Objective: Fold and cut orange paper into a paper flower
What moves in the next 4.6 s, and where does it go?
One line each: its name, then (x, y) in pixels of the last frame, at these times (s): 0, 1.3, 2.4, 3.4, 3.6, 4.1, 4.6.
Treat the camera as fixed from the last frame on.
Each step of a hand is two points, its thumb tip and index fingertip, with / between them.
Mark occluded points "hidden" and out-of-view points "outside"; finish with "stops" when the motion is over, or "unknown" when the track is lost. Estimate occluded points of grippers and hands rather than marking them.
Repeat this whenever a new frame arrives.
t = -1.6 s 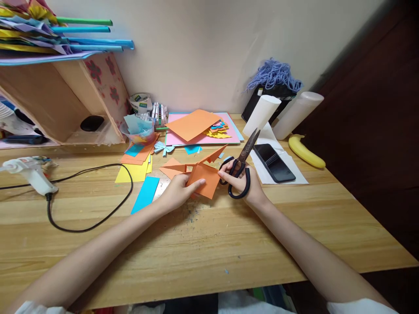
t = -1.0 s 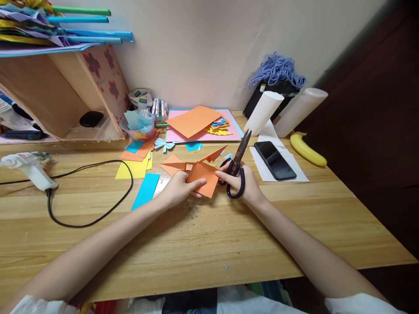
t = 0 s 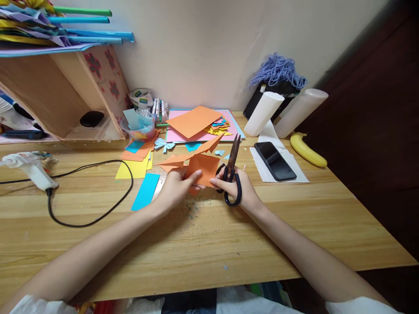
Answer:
orange folded paper flower: (198, 168) (184, 153) (184, 154) (185, 153) (185, 153) (188, 156) (189, 157)
black scissors: (230, 173) (217, 193) (216, 193) stops
left hand: (205, 172)/(202, 175) (189, 153)/(185, 156) (188, 154)/(184, 159) (188, 155)/(184, 177) (188, 154)/(182, 177) (193, 157)/(186, 177) (195, 160)/(188, 176)
right hand: (210, 179)/(221, 176) (228, 191)/(208, 203) (219, 195)/(213, 201) (221, 194)/(210, 202) (217, 197)/(211, 201) (219, 199)/(208, 203) (216, 196)/(208, 201)

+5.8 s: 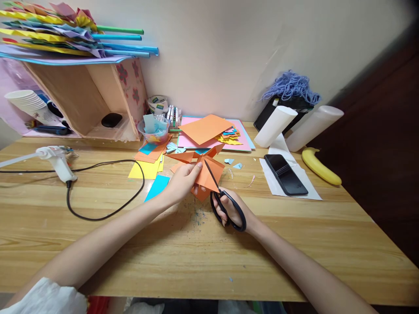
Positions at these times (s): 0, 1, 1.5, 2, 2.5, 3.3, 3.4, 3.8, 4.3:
orange folded paper flower: (204, 170) (207, 170) (207, 170) (197, 158) (216, 178) (223, 188) (223, 195) (219, 193) (235, 185)
black scissors: (221, 196) (222, 198) (223, 197) (238, 183) (246, 173) (252, 169) stops
left hand: (206, 164)/(203, 181) (210, 166)/(207, 186) (210, 166)/(208, 189) (195, 155)/(196, 169) (213, 179)/(218, 183) (226, 194)/(222, 189) (223, 188)/(218, 187) (217, 181)/(212, 183) (217, 175)/(226, 187)
right hand: (223, 198)/(215, 205) (225, 201)/(215, 204) (219, 201)/(216, 204) (237, 181)/(232, 188) (250, 164)/(247, 165) (229, 183)/(232, 181) (228, 183)/(231, 183) (224, 187)/(226, 181) (239, 191)/(234, 188)

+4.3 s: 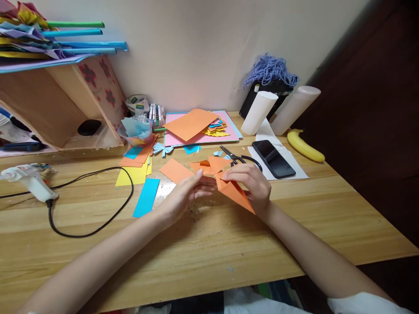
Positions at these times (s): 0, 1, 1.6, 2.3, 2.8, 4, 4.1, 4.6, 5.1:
orange folded paper flower: (223, 179) (206, 183) (209, 181) (207, 182) (207, 182) (205, 178) (205, 178) (203, 182) (203, 183)
left hand: (203, 171)/(214, 181) (209, 184)/(209, 181) (207, 179)/(206, 184) (208, 181)/(202, 184) (203, 178)/(197, 178) (202, 174)/(197, 187) stops
right hand: (227, 184)/(222, 181) (218, 173)/(222, 164) (220, 172)/(221, 170) (220, 173)/(217, 174) (215, 178)/(215, 179) (223, 170)/(214, 171) (230, 163)/(216, 168) (216, 176)/(215, 167) (220, 172)/(220, 170)

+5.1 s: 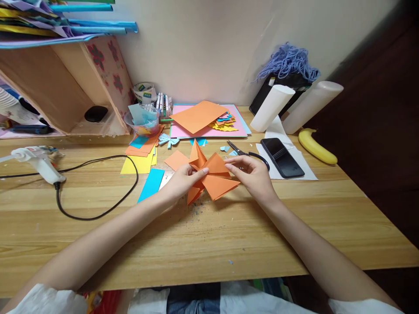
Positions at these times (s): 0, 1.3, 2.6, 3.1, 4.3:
orange folded paper flower: (209, 176) (173, 179) (173, 169) stops
left hand: (210, 169)/(203, 180) (173, 174)/(160, 181) (158, 172)/(162, 170) (172, 172)/(176, 185) (174, 176)/(169, 191)
right hand: (227, 166)/(227, 164) (183, 170)/(191, 172) (186, 171)/(194, 173) (182, 174)/(189, 171) (182, 176)/(190, 178)

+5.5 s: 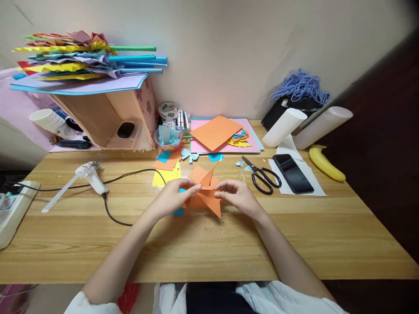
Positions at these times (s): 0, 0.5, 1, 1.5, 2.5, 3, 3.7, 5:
left hand: (201, 189)/(199, 192) (204, 193)/(200, 202) (204, 193)/(202, 200) (201, 191)/(200, 196) (207, 194)/(203, 198) (201, 192)/(202, 195) (205, 194)/(203, 196) (207, 197)/(205, 199)
right hand: (214, 196)/(215, 191) (210, 194)/(210, 187) (211, 192)/(210, 191) (214, 197)/(204, 196) (205, 193)/(207, 195) (210, 190)/(209, 192) (212, 199)/(207, 192) (208, 197)/(207, 196)

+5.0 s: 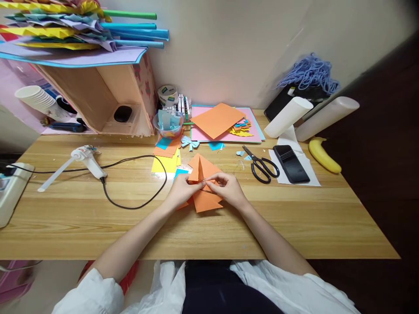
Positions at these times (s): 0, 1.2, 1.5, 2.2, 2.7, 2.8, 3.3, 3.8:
right hand: (207, 183)/(206, 182) (220, 188)/(211, 186) (213, 186)/(212, 185) (213, 181)/(216, 181) (212, 180)/(216, 180) (212, 180)/(216, 180) (212, 180)/(224, 179) (209, 185)/(212, 177)

